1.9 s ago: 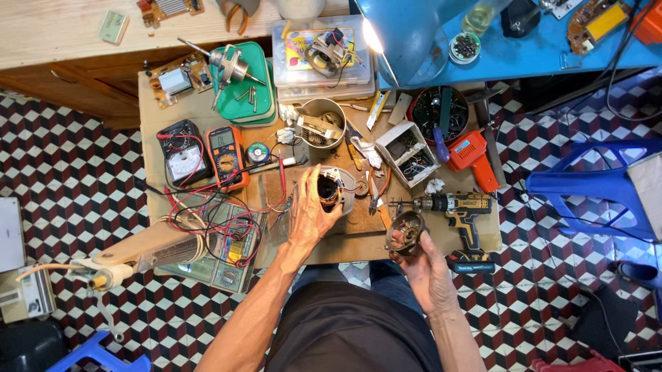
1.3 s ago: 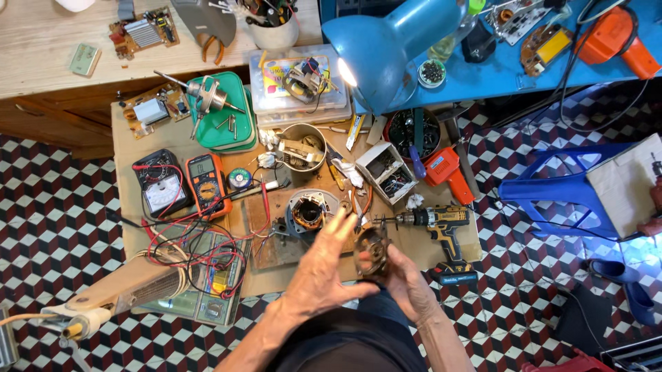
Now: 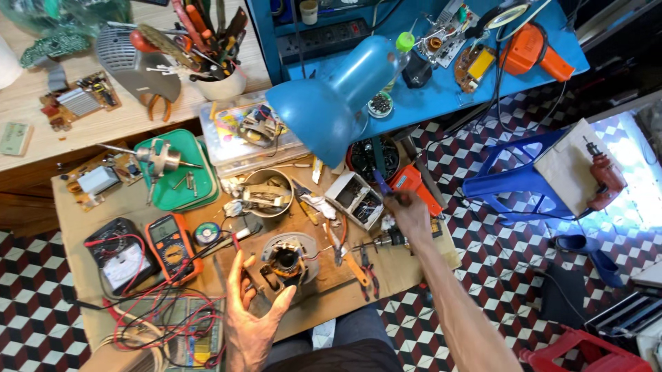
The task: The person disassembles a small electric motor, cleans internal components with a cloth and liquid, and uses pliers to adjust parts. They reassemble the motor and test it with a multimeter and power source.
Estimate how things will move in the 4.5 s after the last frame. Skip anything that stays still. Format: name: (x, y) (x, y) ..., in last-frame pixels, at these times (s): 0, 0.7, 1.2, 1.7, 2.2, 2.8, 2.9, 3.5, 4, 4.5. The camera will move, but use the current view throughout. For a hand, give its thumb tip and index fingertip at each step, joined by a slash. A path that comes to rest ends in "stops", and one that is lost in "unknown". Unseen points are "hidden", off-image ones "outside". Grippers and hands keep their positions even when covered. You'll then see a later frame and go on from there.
round metal motor end cap: (259, 289) (312, 285) (269, 314) (302, 334) (278, 329) (253, 341) (266, 339) (327, 321) (384, 323) (373, 315)
motor stator with copper windings: (287, 259) (287, 259) (287, 259) (287, 259) (287, 259) (287, 259) (287, 259) (291, 255) (279, 258) (164, 286)
left hand: (291, 293)/(239, 252) (342, 287)/(282, 271) (293, 301)/(244, 309) (334, 304)/(270, 304) (317, 325)/(249, 294) (206, 338)/(184, 315) (200, 332)/(201, 312) (302, 279)/(275, 229) (286, 278)/(272, 236) (193, 302)/(168, 260)
right hand: (388, 200)/(394, 199) (395, 158)/(387, 137) (382, 209)/(385, 185) (351, 253)/(344, 230) (315, 285)/(309, 273) (294, 312)/(281, 307) (305, 311)/(289, 308) (367, 311)/(345, 299) (414, 321)/(391, 307) (405, 311)/(383, 305)

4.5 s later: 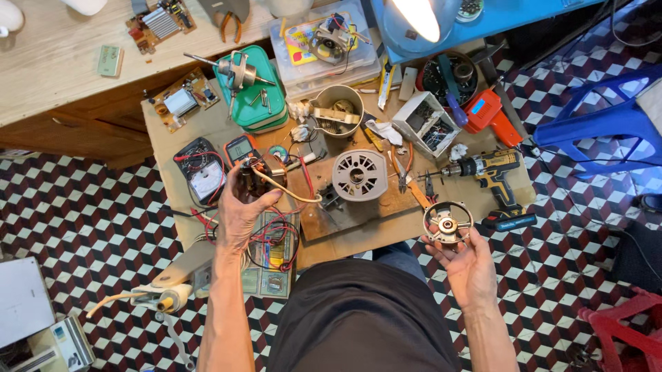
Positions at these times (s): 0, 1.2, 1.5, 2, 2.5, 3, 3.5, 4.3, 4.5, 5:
round metal motor end cap: (447, 223) (407, 197) (360, 194) (356, 184) (294, 194) (303, 186) (297, 180) stops
motor stator with copper windings: (253, 179) (359, 167) stops
crumpled white tissue: (384, 131) (384, 131) (384, 131) (384, 131) (384, 131) (384, 131) (390, 137) (390, 143) (391, 142) (395, 136)
left hand: (278, 195)/(255, 160) (352, 189)/(332, 144) (334, 185)/(356, 177) (337, 189)/(347, 186) (275, 201)/(286, 199) (289, 189)/(289, 196) (360, 145)/(380, 156) (395, 150)/(399, 150) (399, 145)/(405, 152) (395, 140)/(400, 145)
right hand: (475, 230)/(451, 226) (436, 200)/(407, 187) (371, 215)/(370, 184) (412, 190)/(400, 183) (390, 148)/(392, 151) (400, 141)/(398, 137) (410, 146)/(399, 125) (406, 157)/(401, 155) (407, 156)/(401, 156) (418, 149)/(426, 137)

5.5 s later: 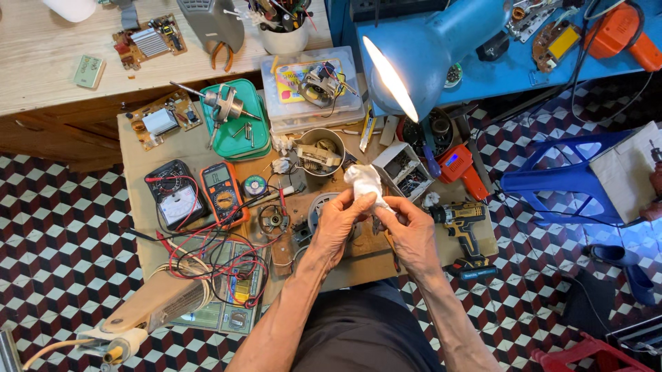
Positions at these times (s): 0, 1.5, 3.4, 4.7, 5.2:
crumpled white tissue: (365, 186) (446, 179) (373, 141) stops
small white tissue wad: hidden hidden (441, 194) (287, 264) (276, 238)
clear plastic bottle with yellow cap: hidden hidden (549, 139) (292, 297) (281, 271)
left hand: (368, 197)/(376, 195) (434, 166)/(435, 167) (429, 198)/(435, 192) (283, 261)/(294, 267) (270, 236)/(280, 241)
right hand: (378, 211)/(377, 203) (476, 176)/(469, 171) (589, 160)/(582, 147) (284, 327)/(287, 297) (277, 303)/(274, 272)

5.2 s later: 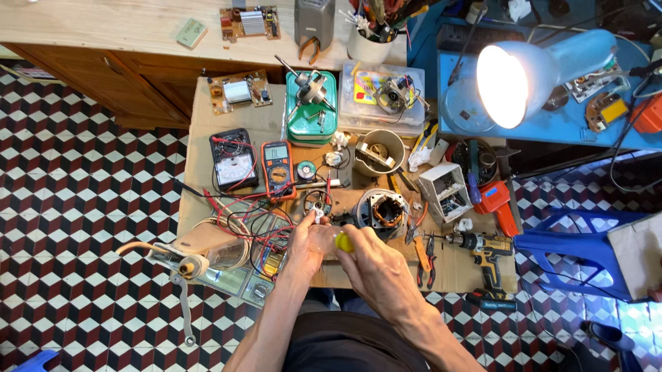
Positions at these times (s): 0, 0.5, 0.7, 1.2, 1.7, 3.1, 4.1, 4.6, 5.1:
small white tissue wad: (318, 214) (321, 193) (317, 191) (299, 213) (309, 221) (315, 228) (326, 225) (325, 238) (326, 225)
clear plastic bottle with yellow cap: (330, 240) (344, 206) (338, 198) (347, 128) (325, 146) hidden (307, 143) stops
left hand: (312, 211)/(320, 218) (318, 189)/(325, 194) (313, 185)/(322, 191) (292, 208)/(297, 209) (300, 214)/(306, 217) (310, 213)/(311, 219) (321, 219)/(323, 222) (322, 237)/(322, 236) (314, 235)/(310, 229)
right hand: (343, 257)/(345, 229) (356, 208)/(360, 186) (358, 199)/(353, 178) (362, 139)/(363, 125) (324, 157)/(325, 145) (313, 164)/(306, 157) (422, 236)/(419, 234) (415, 229)/(418, 213) (460, 243)/(465, 222)

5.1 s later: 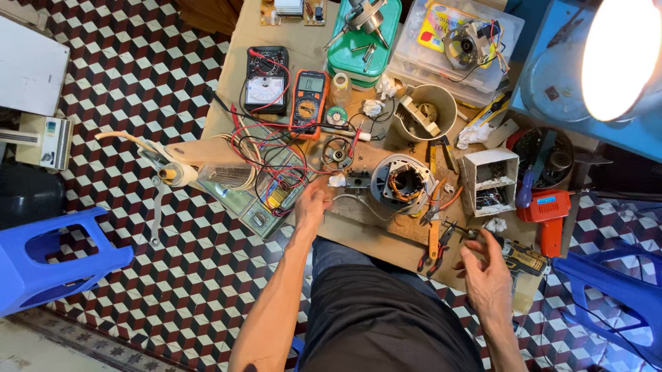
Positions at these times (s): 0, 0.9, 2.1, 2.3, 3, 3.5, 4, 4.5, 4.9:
small white tissue wad: (337, 181) (333, 168) hidden hidden hidden hidden hidden hidden hidden
white cup full of tools: outside outside outside outside outside outside (455, 0) outside outside
left hand: (320, 187)/(319, 179) outside outside outside outside outside outside outside outside
right hand: (465, 250)/(482, 229) (460, 24)/(461, 26) outside outside (480, 0)/(482, 3) outside outside outside outside

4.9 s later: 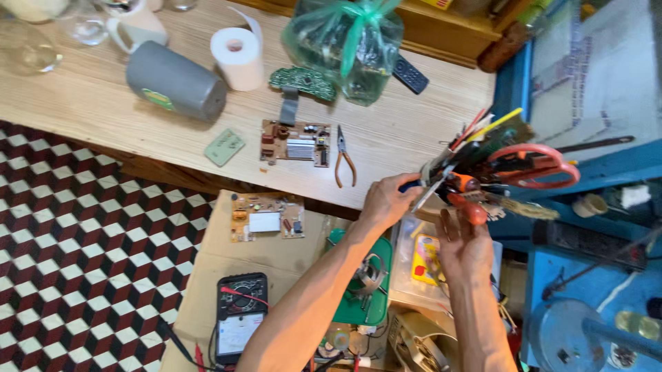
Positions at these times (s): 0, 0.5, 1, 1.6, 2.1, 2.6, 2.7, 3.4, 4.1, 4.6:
white cup full of tools: (440, 191) (425, 176) (423, 171) (431, 172) (442, 176) (442, 176) (442, 176) hidden hidden hidden
metal tweezers: hidden hidden hidden hidden hidden (457, 327) outside outside outside outside
blue-handled hand tool: (411, 186) (416, 197) (428, 214) (448, 200) (463, 198) (468, 209) (468, 209) (468, 209) hidden hidden
left hand: (421, 190)/(419, 176) (423, 205)/(421, 195) (416, 185)/(412, 179) (425, 145)/(425, 141) (402, 160)/(399, 151) outside outside outside outside outside
right hand: (478, 215)/(468, 205) (484, 201)/(475, 198) (493, 232)/(471, 218) (441, 198)/(450, 195) (455, 202)/(473, 189) outside/(431, 357) outside outside outside outside

